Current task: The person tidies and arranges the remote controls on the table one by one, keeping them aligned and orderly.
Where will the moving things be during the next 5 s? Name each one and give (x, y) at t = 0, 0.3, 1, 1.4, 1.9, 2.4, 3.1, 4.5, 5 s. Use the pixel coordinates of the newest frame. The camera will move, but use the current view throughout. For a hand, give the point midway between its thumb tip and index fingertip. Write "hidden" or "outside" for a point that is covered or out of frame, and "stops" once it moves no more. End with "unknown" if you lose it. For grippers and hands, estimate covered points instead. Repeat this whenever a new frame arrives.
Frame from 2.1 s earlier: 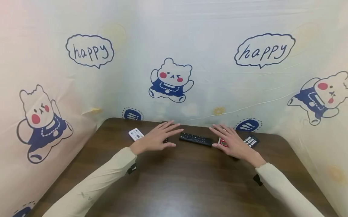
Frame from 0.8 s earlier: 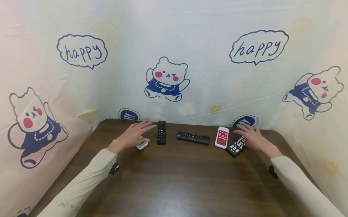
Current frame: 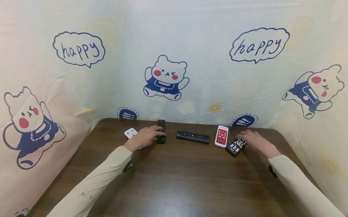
large black remote with white buttons: (240, 144) (241, 144) (244, 147) (243, 151) (240, 153) (234, 155) (223, 161) (208, 164) (206, 163)
right hand: (236, 144) (234, 148) (232, 147) (230, 146) (228, 144) (225, 145) (217, 151) (205, 156) (202, 154)

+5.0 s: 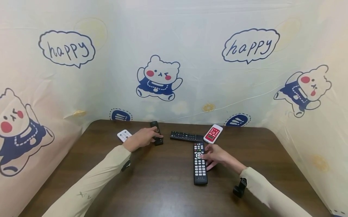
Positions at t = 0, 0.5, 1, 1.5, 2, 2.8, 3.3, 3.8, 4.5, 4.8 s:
red and white remote: (213, 134) (213, 134) (213, 134) (212, 135) (212, 135) (213, 135) (212, 137) (216, 136) (220, 136) (220, 136)
right hand: (197, 155) (198, 155) (200, 150) (206, 135) (203, 130) (205, 136) (205, 137) (210, 138) (211, 134) (212, 131)

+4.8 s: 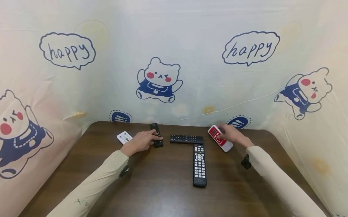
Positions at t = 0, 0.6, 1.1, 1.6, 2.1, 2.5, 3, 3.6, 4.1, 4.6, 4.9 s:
red and white remote: (220, 139) (217, 137) (217, 141) (218, 147) (215, 155) (215, 158) stops
left hand: (153, 142) (152, 141) (152, 141) (152, 141) (152, 141) (152, 141) (154, 140) (160, 137) (171, 138) stops
right hand: (212, 133) (214, 132) (216, 133) (218, 141) (213, 149) (213, 152) stops

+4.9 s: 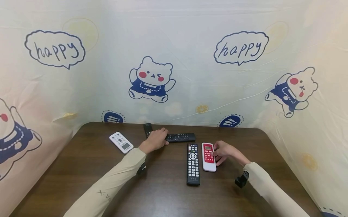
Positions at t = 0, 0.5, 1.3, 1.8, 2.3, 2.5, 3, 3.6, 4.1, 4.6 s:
long black remote with small buttons: (179, 137) (177, 135) (173, 130) (173, 136) (170, 145) (171, 148) (174, 156) (175, 159) stops
left hand: (163, 138) (162, 135) (160, 116) (164, 119) (163, 127) (165, 130) (167, 138) (168, 141) (169, 142) (174, 145)

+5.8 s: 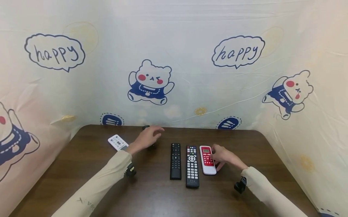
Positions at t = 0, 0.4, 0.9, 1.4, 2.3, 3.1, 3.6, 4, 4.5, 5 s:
shorter slim black remote: (148, 137) (148, 137) (149, 138) (150, 138) (149, 141) (153, 135) (154, 135) (156, 141) (156, 147) (159, 155)
left hand: (157, 132) (145, 130) (146, 135) (145, 140) (147, 140) (151, 134) (152, 129) (152, 131) (150, 136) (152, 145)

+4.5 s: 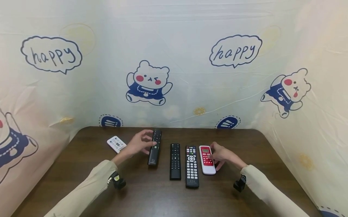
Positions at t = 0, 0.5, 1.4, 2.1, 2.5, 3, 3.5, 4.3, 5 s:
shorter slim black remote: (155, 148) (159, 156) (158, 158) (160, 159) stops
left hand: (149, 137) (152, 146) (150, 152) (153, 153) (152, 152) (147, 147) (139, 139) (127, 138) (123, 141)

